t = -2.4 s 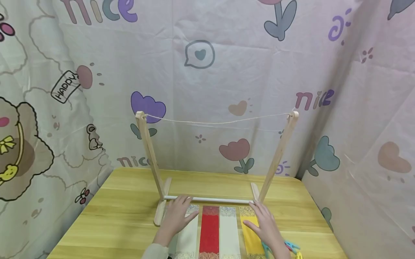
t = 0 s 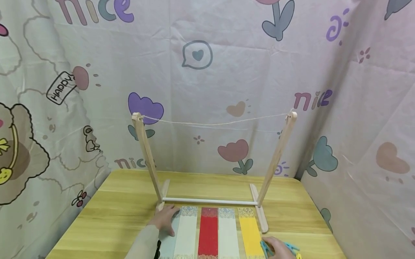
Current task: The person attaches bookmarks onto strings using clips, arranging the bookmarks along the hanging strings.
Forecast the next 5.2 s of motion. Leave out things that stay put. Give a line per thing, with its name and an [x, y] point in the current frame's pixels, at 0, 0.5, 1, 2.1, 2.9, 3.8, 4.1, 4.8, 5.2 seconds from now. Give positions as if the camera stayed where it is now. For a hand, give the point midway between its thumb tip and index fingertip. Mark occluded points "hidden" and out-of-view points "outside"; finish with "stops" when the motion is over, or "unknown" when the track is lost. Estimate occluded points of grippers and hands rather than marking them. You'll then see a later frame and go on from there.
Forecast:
gray-green bookmark with blue patterned ends: [168, 237] [168, 236] [168, 237] [170, 235] [172, 229] [175, 206] [176, 201] [176, 189] [175, 183]
light blue clip: [266, 248] [265, 247] [265, 245] [262, 233] [259, 221] [248, 201] [243, 192] [227, 170] [216, 158]
left hand: [171, 225] [172, 224] [172, 225] [174, 215] [169, 204] [165, 184] [165, 179] [163, 171] [162, 167]
right hand: [259, 252] [261, 253] [263, 254] [262, 239] [263, 223] [252, 203] [247, 194] [231, 171] [219, 158]

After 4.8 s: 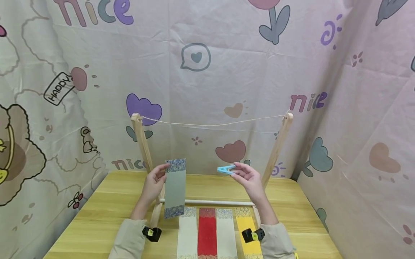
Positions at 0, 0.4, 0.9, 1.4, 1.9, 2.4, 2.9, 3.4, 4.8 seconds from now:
gray-green bookmark with blue patterned ends: [175, 189] [175, 182] [173, 178] [172, 172] [170, 165] [168, 158] [167, 155] [165, 153] [161, 152]
light blue clip: [226, 170] [215, 158] [198, 146] [189, 128] [179, 119] [171, 116] [167, 115] [167, 120] [163, 121]
left hand: [162, 172] [161, 167] [159, 163] [156, 156] [153, 150] [150, 144] [149, 139] [148, 137] [144, 137]
right hand: [230, 171] [217, 158] [202, 146] [192, 127] [180, 116] [172, 112] [169, 109] [169, 112] [162, 111]

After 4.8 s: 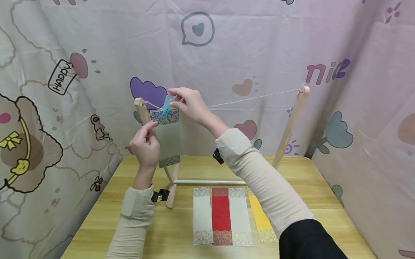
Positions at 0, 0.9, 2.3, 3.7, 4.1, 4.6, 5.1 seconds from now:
left hand: [147, 125] [152, 129] [173, 155] [187, 177] [189, 182] [191, 188] [195, 192]
right hand: [163, 96] [205, 96] [251, 134] [269, 172] [273, 182] [279, 195] [285, 209]

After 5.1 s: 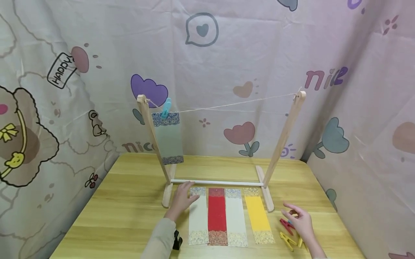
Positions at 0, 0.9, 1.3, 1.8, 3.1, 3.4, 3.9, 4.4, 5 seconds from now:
cream bookmark with patterned ends: [198, 215] [198, 215] [198, 215] [197, 218] [196, 222] [197, 217] [198, 207] [200, 196] [202, 189]
red clip: [287, 226] [287, 225] [287, 226] [288, 226] [288, 218] [288, 213] [282, 204] [273, 192] [263, 178]
left hand: [192, 191] [193, 200] [194, 201] [194, 202] [193, 201] [190, 191] [190, 183] [191, 172] [193, 165]
right hand: [281, 210] [287, 229] [286, 231] [286, 231] [287, 222] [286, 217] [283, 206] [276, 195] [267, 181]

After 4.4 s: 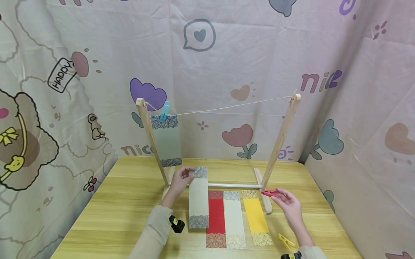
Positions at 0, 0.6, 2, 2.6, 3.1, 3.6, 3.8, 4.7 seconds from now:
cream bookmark with patterned ends: [198, 198] [201, 190] [199, 170] [199, 164] [199, 159] [196, 155] [197, 153] [195, 146]
red clip: [270, 194] [261, 179] [240, 145] [229, 136] [219, 122] [208, 113] [204, 111] [198, 108]
left hand: [190, 174] [192, 167] [187, 148] [188, 143] [186, 139] [183, 135] [183, 133] [180, 127]
right hand: [274, 197] [265, 182] [243, 144] [231, 136] [221, 122] [209, 112] [205, 109] [198, 105]

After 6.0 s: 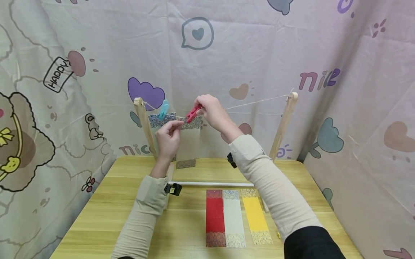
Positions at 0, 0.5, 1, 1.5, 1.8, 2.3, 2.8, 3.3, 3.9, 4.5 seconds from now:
left hand: [176, 124] [175, 125] [175, 126] [175, 128] [176, 128] [179, 134] [181, 143] [186, 154] [193, 164] [198, 174]
right hand: [190, 110] [187, 106] [200, 103] [218, 110] [226, 115] [240, 125] [247, 139] [252, 153] [257, 165] [261, 176]

